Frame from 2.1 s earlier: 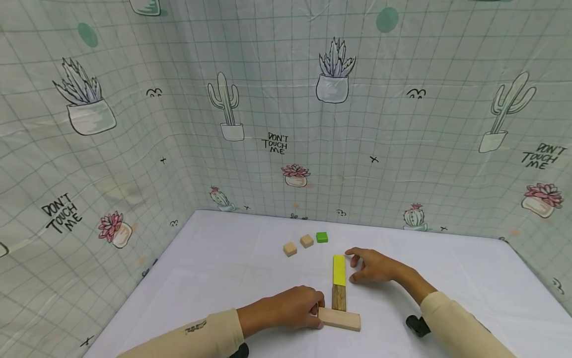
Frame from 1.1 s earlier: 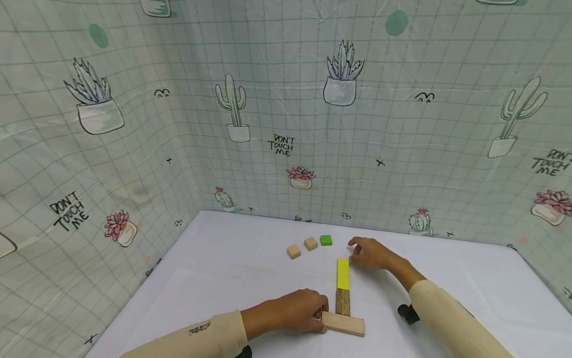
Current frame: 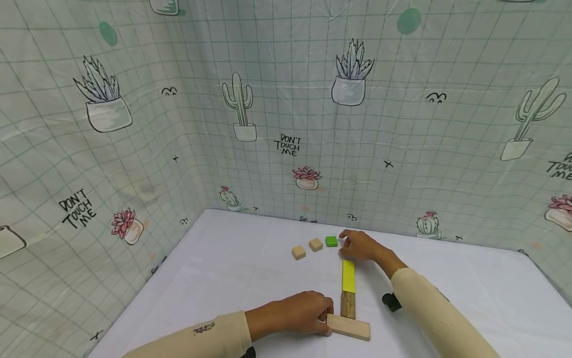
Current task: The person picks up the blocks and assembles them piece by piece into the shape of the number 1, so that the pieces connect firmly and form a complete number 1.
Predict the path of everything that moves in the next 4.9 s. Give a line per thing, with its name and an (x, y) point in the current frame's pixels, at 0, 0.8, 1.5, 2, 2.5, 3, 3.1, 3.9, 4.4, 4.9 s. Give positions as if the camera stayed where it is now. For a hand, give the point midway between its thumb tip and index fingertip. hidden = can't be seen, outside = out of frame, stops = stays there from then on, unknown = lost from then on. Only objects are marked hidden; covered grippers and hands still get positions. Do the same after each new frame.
small green block: (332, 241) (331, 241) (333, 243) (337, 244) (341, 245) (345, 248) (346, 249) (351, 250) (353, 251) (356, 253)
right hand: (341, 244) (334, 243) (336, 244) (341, 246) (345, 248) (348, 250) (350, 250) (353, 252) (356, 253) (359, 254)

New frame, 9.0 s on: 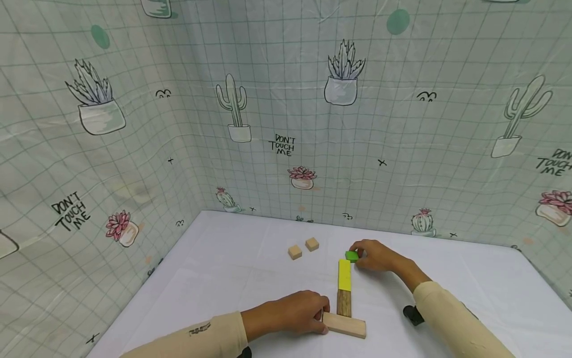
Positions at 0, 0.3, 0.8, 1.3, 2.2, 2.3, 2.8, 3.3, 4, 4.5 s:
left hand: (329, 321) (329, 321) (329, 320) (329, 321) (322, 287) (319, 280) (310, 250) (309, 240) (311, 245) (311, 245)

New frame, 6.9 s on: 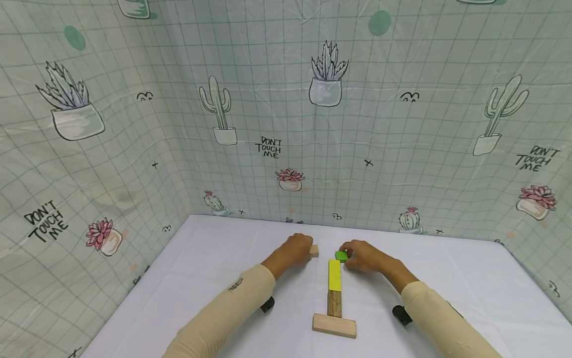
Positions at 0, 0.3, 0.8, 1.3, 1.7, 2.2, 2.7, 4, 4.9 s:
small plain wooden cube: (314, 251) (315, 251) (318, 252) (319, 252) (321, 252) (324, 253) (324, 253) (328, 254) (330, 254)
left hand: (312, 253) (314, 253) (316, 253) (317, 254) (318, 254) (320, 254) (322, 254) (326, 255) (327, 255)

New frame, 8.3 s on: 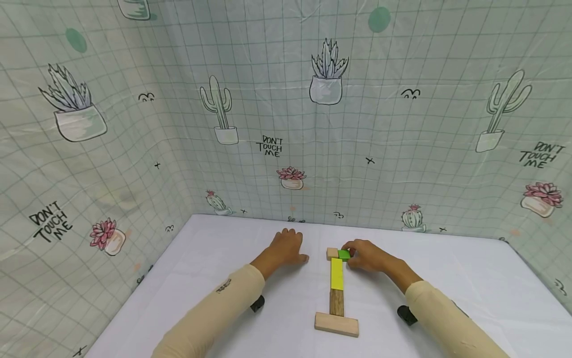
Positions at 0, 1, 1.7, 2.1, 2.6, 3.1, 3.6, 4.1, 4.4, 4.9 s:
left hand: (305, 248) (287, 255) (287, 254) (287, 252) (289, 252) (289, 251) (292, 251) (294, 253) stops

